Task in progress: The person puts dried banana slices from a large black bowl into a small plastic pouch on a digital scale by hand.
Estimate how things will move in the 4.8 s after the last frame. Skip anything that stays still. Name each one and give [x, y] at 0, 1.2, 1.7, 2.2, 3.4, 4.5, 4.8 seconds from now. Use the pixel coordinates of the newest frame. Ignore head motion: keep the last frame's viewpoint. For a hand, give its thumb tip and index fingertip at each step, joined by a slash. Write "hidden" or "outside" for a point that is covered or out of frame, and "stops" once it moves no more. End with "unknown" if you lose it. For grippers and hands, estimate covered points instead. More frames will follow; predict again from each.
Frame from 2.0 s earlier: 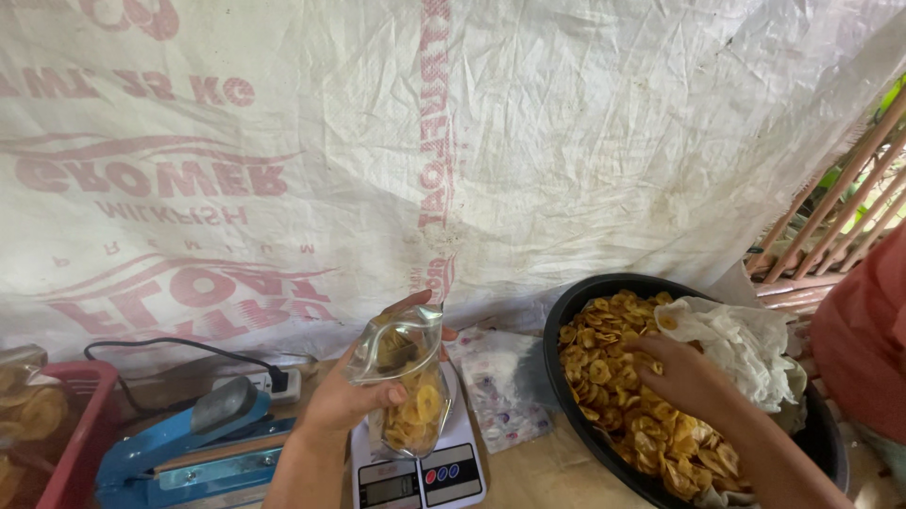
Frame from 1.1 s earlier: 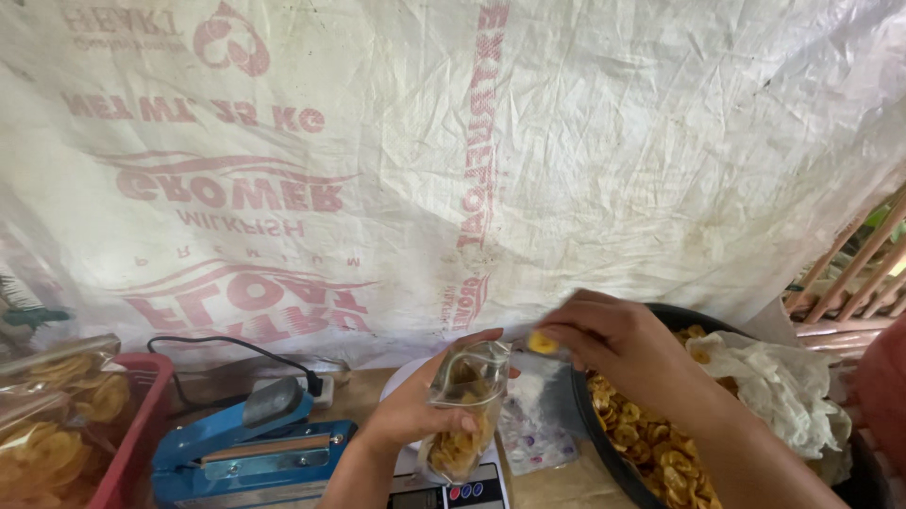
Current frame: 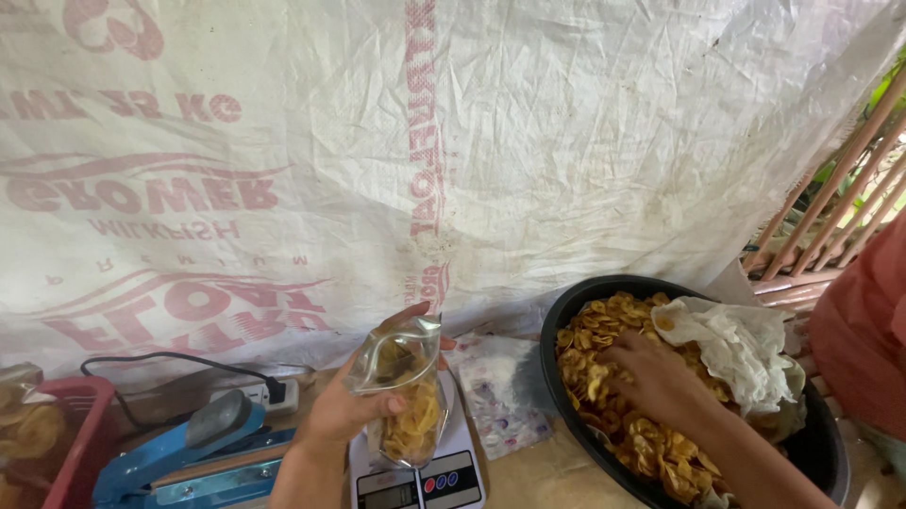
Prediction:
clear plastic pouch: [405, 392] [404, 397] [408, 405] [419, 413] [406, 404] stops
dried banana slice: hidden hidden [595, 345] [420, 375] hidden hidden hidden
left hand: [400, 402]/[423, 312] [399, 409]/[424, 312] [402, 414]/[432, 317] [424, 428]/[450, 343] [402, 415]/[429, 321] [405, 413]/[434, 322] [405, 417]/[436, 318]
right hand: [608, 391]/[598, 364] [626, 353]/[616, 338] [596, 341]/[604, 334] [420, 357]/[413, 342] [601, 397]/[602, 388] [621, 387]/[623, 367] [622, 376]/[629, 367]

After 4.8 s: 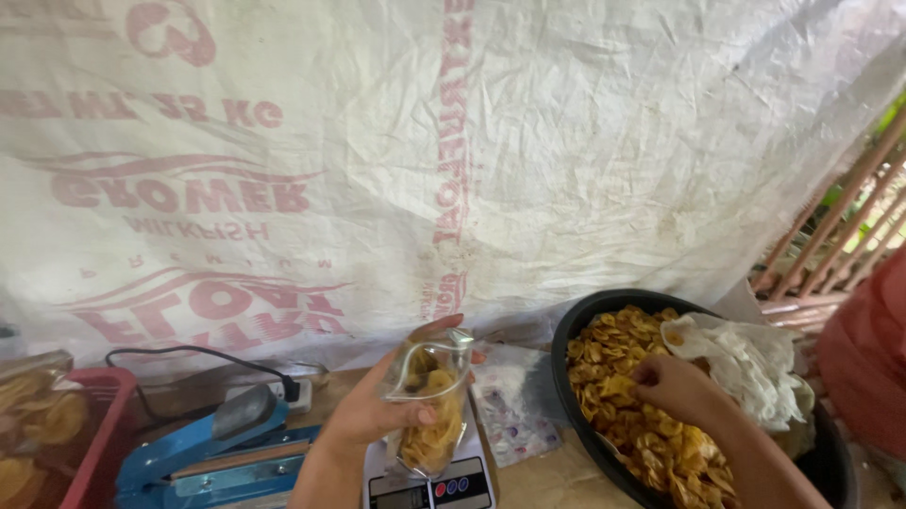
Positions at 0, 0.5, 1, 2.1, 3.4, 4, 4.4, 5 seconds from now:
clear plastic pouch: [429, 406] [427, 421] [426, 422] [428, 350] [420, 353] stops
dried banana slice: [620, 385] [584, 343] hidden hidden hidden hidden hidden hidden
dried banana slice: hidden hidden hidden hidden hidden hidden [629, 403] [525, 386]
left hand: [430, 416]/[456, 322] [440, 428]/[472, 337] [419, 422]/[459, 344] [430, 368]/[393, 285] [495, 385]/[497, 352] [497, 392]/[501, 364] [474, 378]/[475, 351] [510, 386]/[513, 374]
right hand: [632, 387]/[639, 377] [595, 341]/[606, 335] [450, 383]/[439, 359] [494, 335]/[489, 289] [679, 370]/[672, 356] [641, 419]/[643, 391] [627, 412]/[625, 389] [540, 397]/[524, 366]

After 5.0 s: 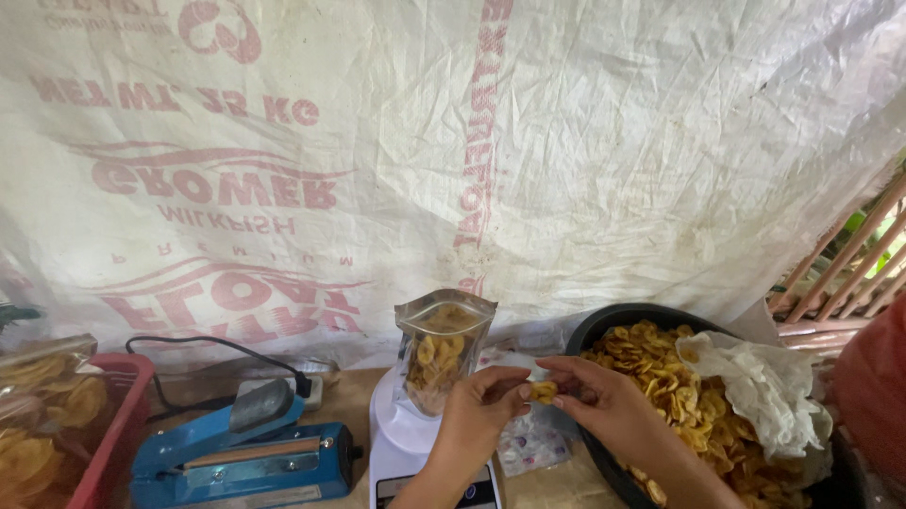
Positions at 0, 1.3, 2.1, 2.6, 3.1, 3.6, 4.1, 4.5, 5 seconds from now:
dried banana slice: [544, 390] [526, 374] [555, 379] hidden hidden hidden hidden hidden hidden
left hand: [530, 389]/[532, 378] [520, 396]/[521, 372] [537, 398]/[535, 372] [401, 335]/[348, 300] [368, 326]/[346, 292] [349, 324]/[335, 293] [341, 321]/[333, 293] [339, 319]/[330, 291] [367, 312]/[365, 289]
right hand: [559, 402]/[544, 371] [533, 378]/[519, 360] [572, 386]/[566, 374] [724, 420]/[727, 425] [697, 390]/[690, 381] [686, 370]/[684, 357] [673, 375]/[670, 368] [678, 376]/[678, 370] [551, 292]/[540, 283]

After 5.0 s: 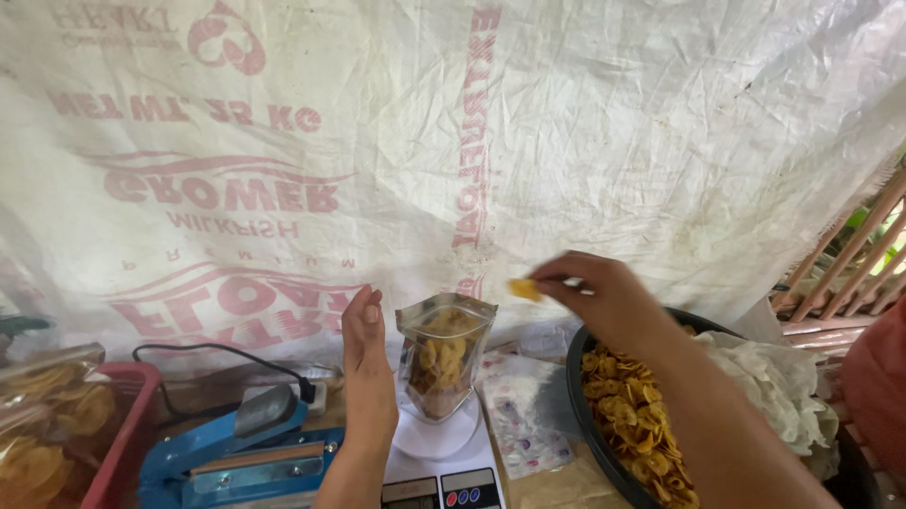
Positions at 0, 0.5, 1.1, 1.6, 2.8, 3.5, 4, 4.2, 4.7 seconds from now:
left hand: [370, 311]/[369, 290] [406, 313]/[386, 284] [445, 359]/[419, 301] [454, 370]/[425, 300] [448, 372]/[424, 299] [456, 378]/[428, 312] [452, 372]/[433, 327] [451, 374]/[431, 324] [455, 374]/[439, 328]
right hand: [549, 290]/[539, 282] [565, 315]/[552, 304] [682, 426]/[722, 397] [726, 433]/[751, 454] [719, 378]/[707, 360] [587, 318]/[578, 306] [688, 425]/[684, 396] [708, 408]/[709, 389] [708, 417]/[698, 398]

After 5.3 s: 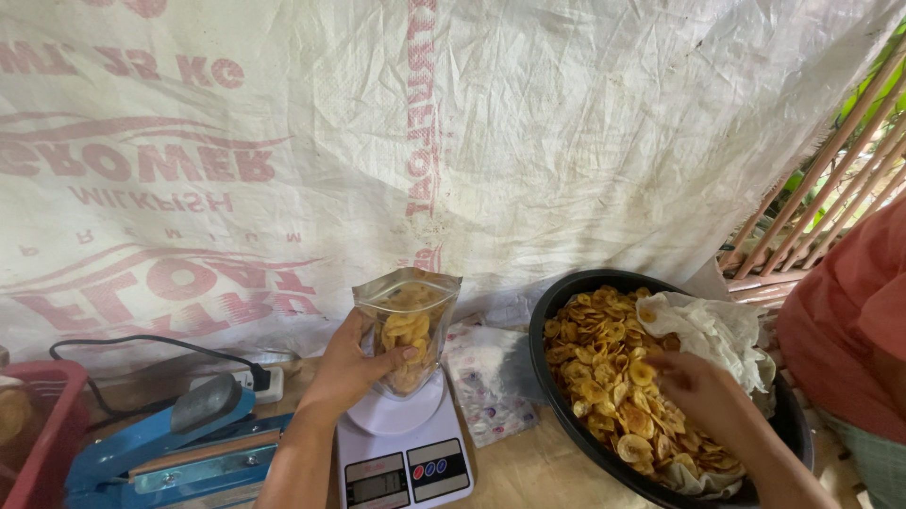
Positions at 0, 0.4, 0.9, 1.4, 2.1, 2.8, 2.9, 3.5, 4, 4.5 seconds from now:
dried banana slice: [634, 450] [636, 444] [609, 350] [399, 297] hidden hidden hidden hidden hidden hidden
right hand: [649, 381]/[647, 361] [639, 437]/[651, 435] [616, 353]/[618, 335] [418, 270]/[411, 250] [638, 370]/[626, 358] [627, 398]/[642, 389] [635, 392]/[643, 385] [634, 362]/[623, 354] [599, 351]/[596, 333] [595, 311]/[591, 307]

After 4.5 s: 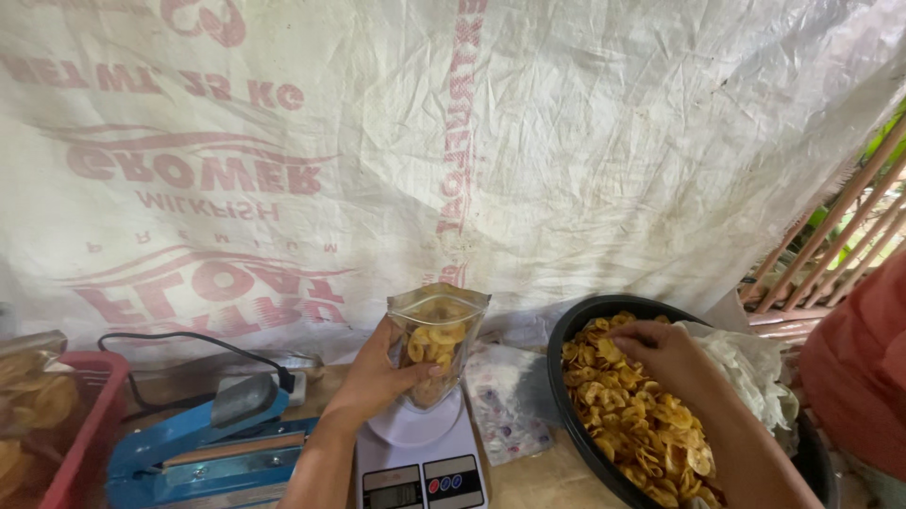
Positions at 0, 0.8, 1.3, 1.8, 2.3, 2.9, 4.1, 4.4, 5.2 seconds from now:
right hand: [620, 343]/[615, 338] [580, 333]/[578, 327] [656, 416]/[642, 396] [611, 413]/[599, 392] [620, 363]/[611, 353] [496, 285]/[483, 273] [603, 402]/[591, 390] [618, 380]/[606, 364] [566, 311]/[559, 303]

